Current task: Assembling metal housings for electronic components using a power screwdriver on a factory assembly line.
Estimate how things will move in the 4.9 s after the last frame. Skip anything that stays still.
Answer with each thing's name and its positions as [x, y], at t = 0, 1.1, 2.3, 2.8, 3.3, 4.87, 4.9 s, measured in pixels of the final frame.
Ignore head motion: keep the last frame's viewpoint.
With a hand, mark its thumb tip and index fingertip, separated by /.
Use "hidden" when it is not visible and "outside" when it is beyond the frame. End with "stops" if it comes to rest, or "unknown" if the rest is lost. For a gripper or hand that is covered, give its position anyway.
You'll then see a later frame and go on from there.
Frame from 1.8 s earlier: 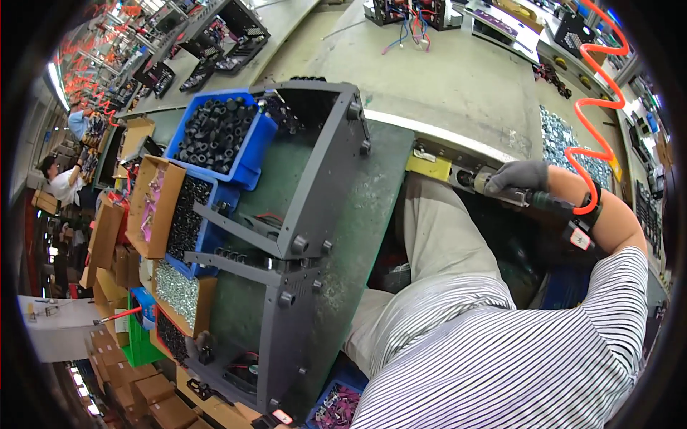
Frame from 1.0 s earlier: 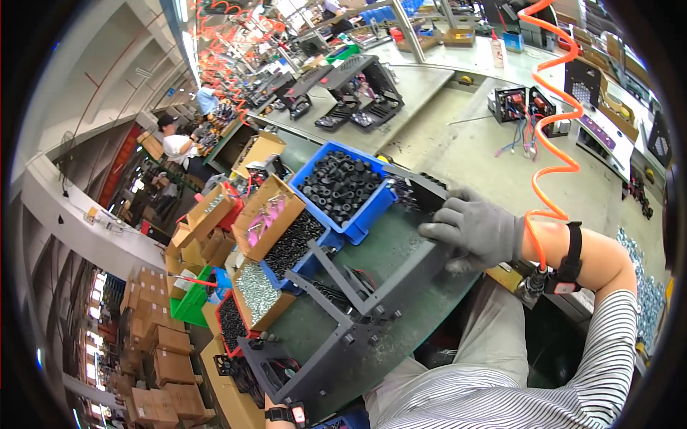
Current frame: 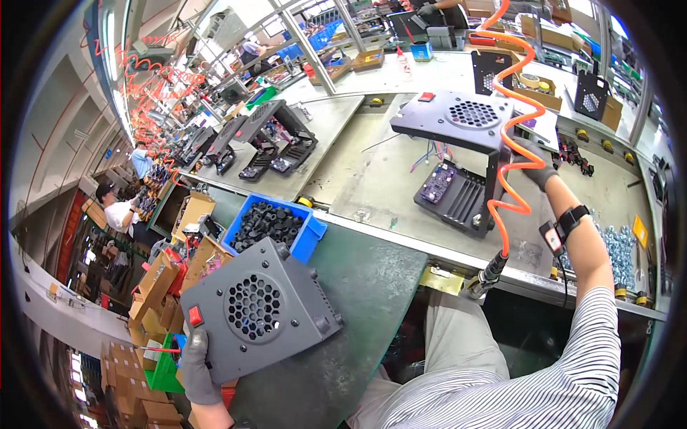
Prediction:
gray metal housing with red switch: [462, 156] [316, 145] stops
gray metal housing with red switch: [261, 311] [313, 210] [272, 148] stops
gray-green conveyor pallet: [451, 193] [459, 195] [405, 176] [357, 169] [338, 156] stops
left hand: [197, 333]/[200, 313] [282, 198]/[291, 185] [342, 292]/[340, 276] [340, 293]/[339, 277] [336, 293]/[337, 279] [331, 294]/[332, 283] [331, 294]/[332, 283]
right hand: [515, 163]/[511, 153] [545, 235]/[554, 206] [466, 219]/[465, 197] [399, 208]/[396, 197] [466, 220]/[454, 208] [493, 182]/[507, 177] [490, 182]/[506, 177]

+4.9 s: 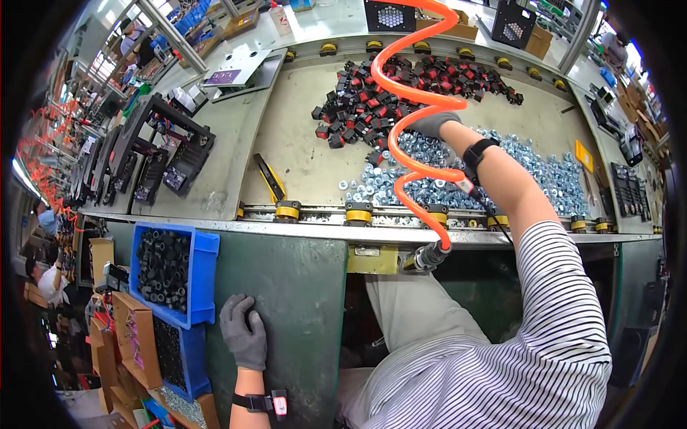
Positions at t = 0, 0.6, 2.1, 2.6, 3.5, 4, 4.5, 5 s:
gray-green conveyor pallet with panels: [617, 161] [617, 161] [617, 161] [617, 161] [618, 169] [618, 162] [607, 158] [592, 153]
red and black rocker switches: hidden [414, 113] [346, 178] [295, 254] hidden hidden [263, 291] [266, 292]
left hand: [253, 316]/[250, 304] [253, 315]/[249, 304] [294, 209]/[304, 204] [312, 248]/[292, 232] [278, 290]/[262, 276] [274, 289]/[256, 279] [268, 292]/[255, 278] [275, 293]/[262, 278]
right hand: [401, 127]/[419, 117] [405, 128]/[421, 122] [355, 206]/[362, 172] [456, 165]/[462, 143] [611, 215]/[615, 221] [608, 215]/[610, 213] [586, 216]/[587, 210] [558, 201]/[558, 191]

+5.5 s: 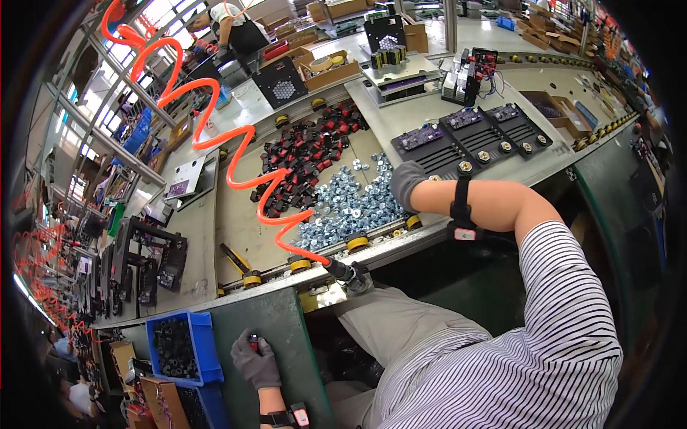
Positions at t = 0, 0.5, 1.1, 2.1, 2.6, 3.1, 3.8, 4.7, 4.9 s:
gray-green conveyor pallet with panels: [445, 118] [387, 148] [300, 196] [270, 205] stops
red and black rocker switches: [254, 343] [254, 345] [260, 374] outside stops
pink-sleeved metal strip: hidden hidden hidden hidden hidden hidden [157, 385] [242, 356] [240, 357]
pink-sleeved metal strip: hidden hidden hidden hidden hidden hidden [159, 383] [248, 356] [242, 358]
pink-sleeved metal strip: hidden hidden hidden hidden hidden hidden [159, 374] [248, 345] [248, 345]
left hand: [262, 343]/[249, 334] [262, 343]/[249, 334] [264, 369]/[254, 366] outside [179, 408]/[180, 417] [172, 401]/[170, 412] [170, 381]/[178, 390] [252, 365]/[243, 363] [247, 369]/[242, 370]
right hand: [416, 198]/[411, 189] [314, 238]/[322, 229] [452, 150]/[452, 146] unknown

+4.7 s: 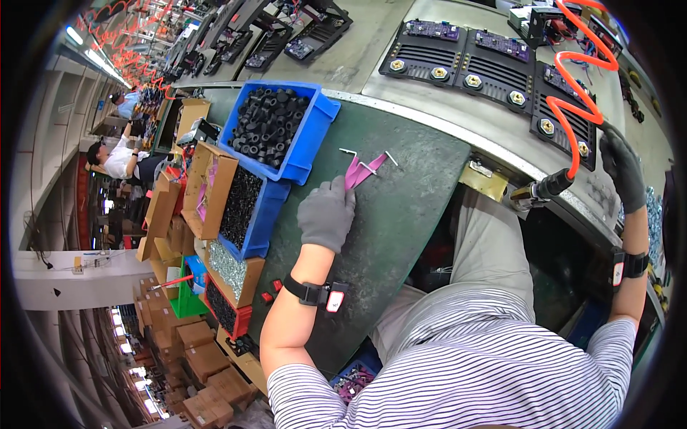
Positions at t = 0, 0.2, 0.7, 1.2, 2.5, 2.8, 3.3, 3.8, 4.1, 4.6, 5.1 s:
pink-sleeved metal strip: [350, 174] [347, 174] [354, 70] [408, 75] hidden [420, 50] [430, 49] stops
pink-sleeved metal strip: [355, 178] [349, 177] [349, 177] [349, 177] [349, 177] [349, 177] [347, 179] [464, 86] [509, 65] [508, 68] [507, 71]
left hand: [351, 189]/[341, 181] [343, 191]/[335, 187] [354, 82]/[349, 89] [412, 63]/[400, 66] [421, 38]/[406, 33] [336, 105]/[325, 93] [338, 200]/[329, 198] [467, 72]/[470, 65] [512, 65]/[512, 60] [515, 64]/[515, 60] [446, 84]/[440, 63]
right hand: [608, 142]/[602, 125] [585, 122]/[570, 108] [485, 79]/[469, 68] [459, 61]/[444, 51] [441, 54]/[440, 47] [441, 64]/[447, 56] [513, 57]/[504, 56] [565, 84]/[548, 69] [548, 89]/[536, 69] [531, 95]/[517, 82] [529, 94]/[514, 89]

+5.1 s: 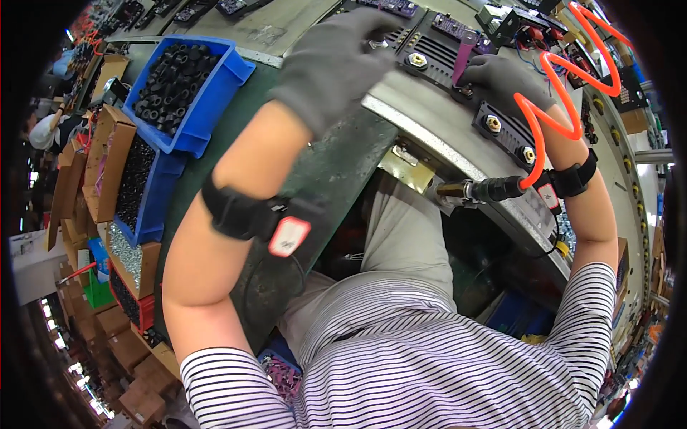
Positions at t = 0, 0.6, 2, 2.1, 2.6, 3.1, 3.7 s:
pink-sleeved metal strip: [463, 59] [466, 61] [479, 58] stops
left hand: [388, 53]/[388, 30] [236, 174]/[233, 159] [237, 175]/[238, 163] [239, 174]/[239, 163] [230, 178]/[228, 163] [182, 250]/[173, 236] [270, 152]/[263, 142]
right hand: [482, 87]/[465, 79] [480, 89]/[471, 77] [475, 74]/[485, 70] [471, 76]/[477, 73] [474, 69]/[484, 69] [516, 94]/[522, 88] [569, 219]/[580, 205]

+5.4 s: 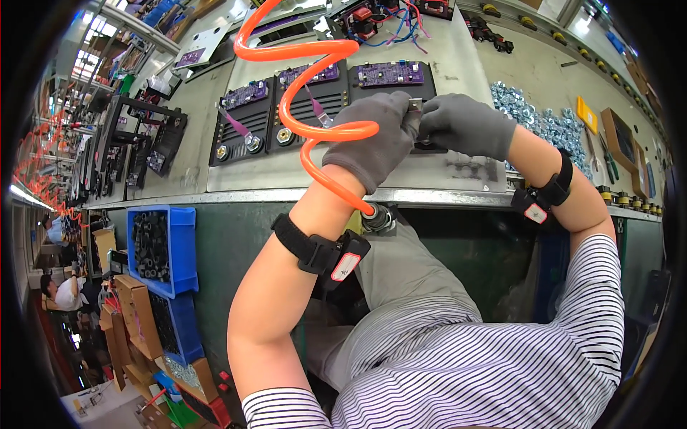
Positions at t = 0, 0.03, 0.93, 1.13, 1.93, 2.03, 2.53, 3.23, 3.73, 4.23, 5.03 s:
pink-sleeved metal strip: [413, 110] [412, 110] [422, 98] [424, 95] [426, 101] stops
left hand: [414, 114]/[404, 110] [413, 114]/[403, 109] [235, 194]/[230, 182] [221, 238]/[217, 228] [223, 236]/[219, 226] [222, 234]/[213, 222] [217, 231]/[207, 218] [214, 238]/[203, 223] [216, 240]/[206, 226] stops
right hand: [438, 136]/[424, 133] [437, 138]/[423, 134] [431, 135]/[433, 128] [440, 129]/[443, 119] [431, 115]/[446, 112] [424, 118]/[437, 110] [643, 261]/[648, 267] [645, 315]/[651, 317] [645, 318]/[648, 325] unknown

